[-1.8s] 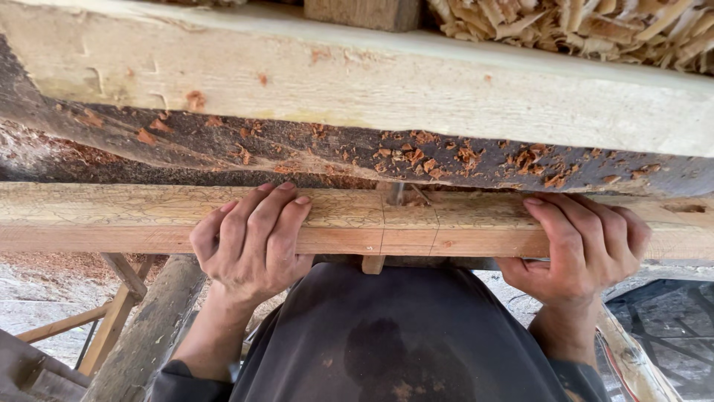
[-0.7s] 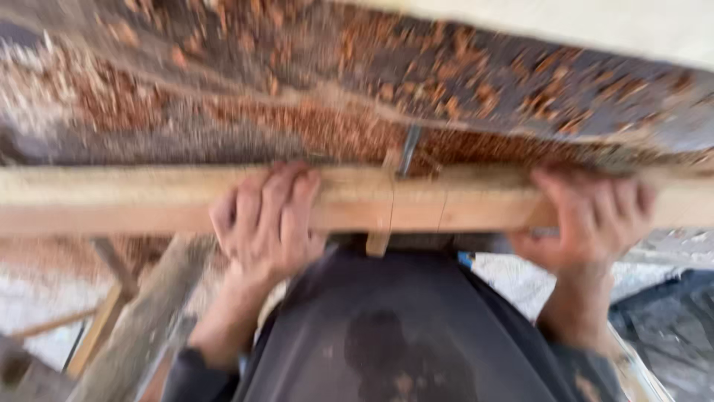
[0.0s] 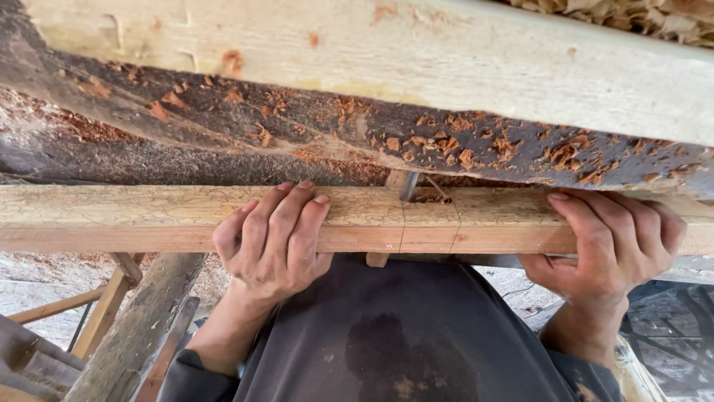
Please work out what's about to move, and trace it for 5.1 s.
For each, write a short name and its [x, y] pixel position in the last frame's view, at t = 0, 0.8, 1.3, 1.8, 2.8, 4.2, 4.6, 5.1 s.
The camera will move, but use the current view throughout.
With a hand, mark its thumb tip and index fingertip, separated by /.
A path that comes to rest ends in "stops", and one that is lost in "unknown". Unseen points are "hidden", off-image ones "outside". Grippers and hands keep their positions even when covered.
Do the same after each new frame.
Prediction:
long wooden beam with mortise slots: [346, 220] [354, 213] [355, 204] [347, 225] [351, 204] [339, 197] [358, 207] [309, 207]
left hand: [311, 205]/[319, 193] [315, 204]/[324, 184] [315, 192]/[324, 171] [306, 218]/[312, 199] [315, 197]/[319, 172] [292, 161]/[282, 143] [332, 181]/[313, 165] [266, 202]/[269, 180]
right hand: [532, 222]/[559, 201] [537, 219]/[570, 191] [547, 215]/[580, 192] [520, 255]/[566, 208] [515, 232]/[567, 209] [492, 239]/[527, 211] [517, 239]/[563, 211] [473, 235]/[519, 211]

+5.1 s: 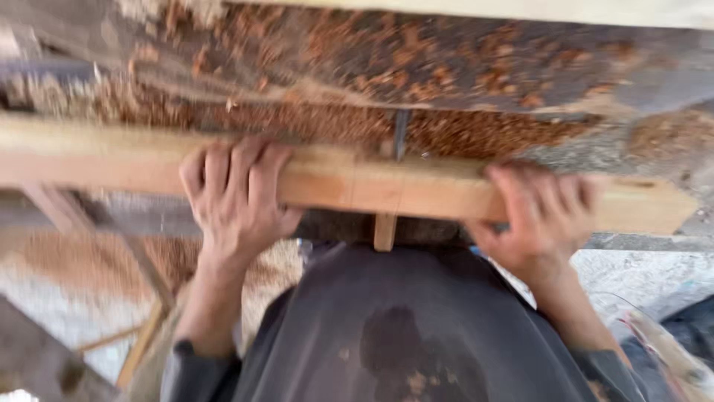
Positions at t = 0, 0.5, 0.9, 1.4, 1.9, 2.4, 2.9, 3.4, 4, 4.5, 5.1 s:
long wooden beam with mortise slots: [312, 176] [347, 232] [377, 226] [466, 235] [474, 217] [566, 241] [578, 187] [584, 174] [597, 172] [617, 179] [598, 185]
left hand: [276, 178]/[277, 154] [360, 247]/[330, 240] [264, 239]/[180, 222] [330, 213]/[307, 206] [227, 280]/[207, 215] [305, 203]/[316, 182] [292, 199]/[320, 175] [282, 190]/[320, 168] [283, 192]/[318, 161] [286, 164]/[317, 155] [300, 197]/[332, 175]
right hand: [464, 197]/[500, 168] [512, 233]/[531, 218] [556, 247]/[593, 229] [478, 264]/[524, 224] [461, 237]/[468, 200] [438, 227]/[481, 197] [462, 210]/[495, 185] [470, 195]/[497, 179] [472, 183]/[497, 169] [461, 183]/[501, 152] [463, 203]/[502, 173]

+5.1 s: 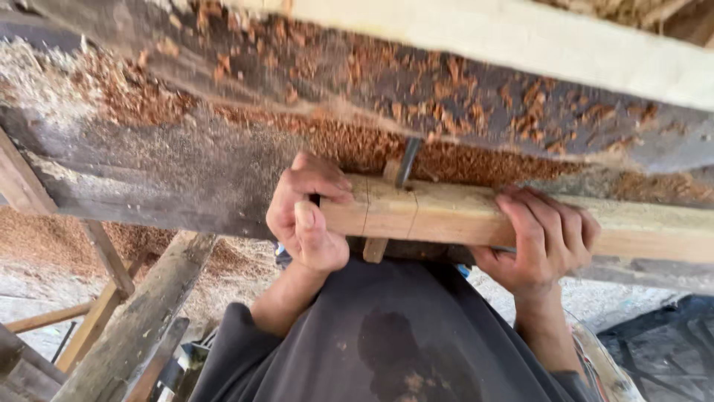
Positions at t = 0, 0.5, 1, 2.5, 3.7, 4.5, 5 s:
long wooden beam with mortise slots: [608, 228] [614, 212] [623, 204] [613, 212] [633, 198] [622, 209] [622, 205]
left hand: [304, 212]/[336, 188] [303, 217]/[337, 183] [304, 199]/[337, 167] [328, 211]/[346, 192] [328, 190]/[349, 170] [337, 208]/[356, 190] [342, 206]/[359, 184]
right hand: [464, 225]/[505, 199] [477, 212]/[507, 199] [487, 202]/[514, 187] [475, 235]/[508, 204] [486, 207]/[523, 185] [483, 222]/[517, 200] [484, 217]/[524, 198]

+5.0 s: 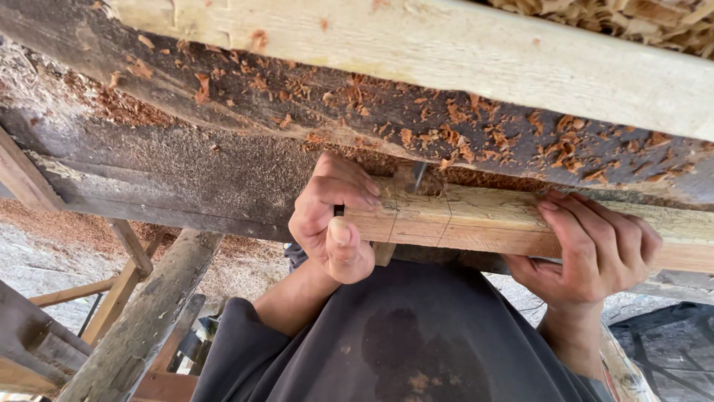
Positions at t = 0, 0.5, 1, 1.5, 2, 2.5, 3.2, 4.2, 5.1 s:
long wooden beam with mortise slots: [664, 239] [667, 234] [648, 288] [634, 265] [627, 235] [639, 237] [660, 227] [642, 271] [631, 291]
left hand: [344, 228]/[365, 198] [330, 198]/[357, 177] [331, 202]/[362, 197] [336, 242]/[372, 220] [342, 233]/[377, 207] [345, 233]/[380, 204] [348, 224]/[382, 192] [343, 206]/[377, 188] [304, 189]/[364, 167]
right hand: [501, 230]/[547, 211] [498, 235]/[554, 188] [494, 230]/[555, 198] [465, 243]/[507, 214] [471, 241]/[511, 208] [476, 231]/[514, 207] [480, 220]/[525, 195] [472, 230]/[516, 198] [453, 226]/[511, 210]

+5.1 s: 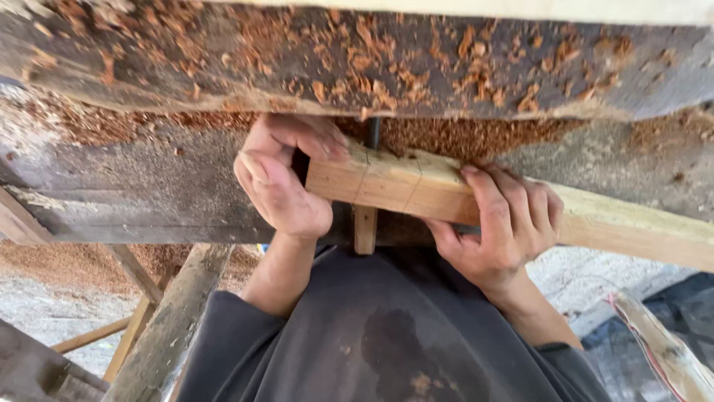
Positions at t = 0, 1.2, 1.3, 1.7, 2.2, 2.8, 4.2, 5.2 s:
long wooden beam with mortise slots: [597, 224] [572, 233] [576, 235] [562, 229] [565, 224] [560, 215] [553, 311] [319, 259]
left hand: [246, 168]/[316, 147] [221, 172]/[287, 154] [219, 170]/[289, 157] [220, 191]/[285, 167] [212, 199]/[287, 175] [207, 164]/[279, 144] [339, 272]/[322, 258] [329, 396]/[296, 295]
right hand: [424, 199]/[477, 172] [410, 205]/[458, 176] [409, 217]/[452, 184] [404, 211]/[444, 182] [400, 209]/[442, 177] [410, 203]/[451, 169] [407, 309]/[429, 299] [424, 373]/[409, 299]

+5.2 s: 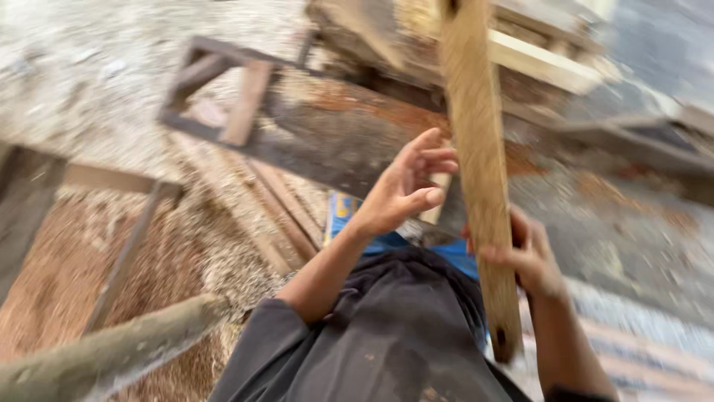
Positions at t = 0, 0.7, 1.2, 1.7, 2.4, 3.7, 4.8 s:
long wooden beam with mortise slots: [471, 100] [333, 133] [353, 143] [376, 163] [320, 144] [350, 96] [350, 92]
left hand: [440, 196]/[438, 141] [360, 151]/[339, 155] [372, 165]/[348, 163] [358, 176]/[329, 160] [381, 202]/[375, 163] [384, 136]/[375, 131] [394, 135]/[378, 127]
right hand: [485, 251]/[473, 213] [517, 269]/[507, 250] [537, 262]/[501, 274] [544, 256]/[514, 269] [487, 218]/[501, 203] [506, 164]/[484, 179] [510, 157]/[491, 169]

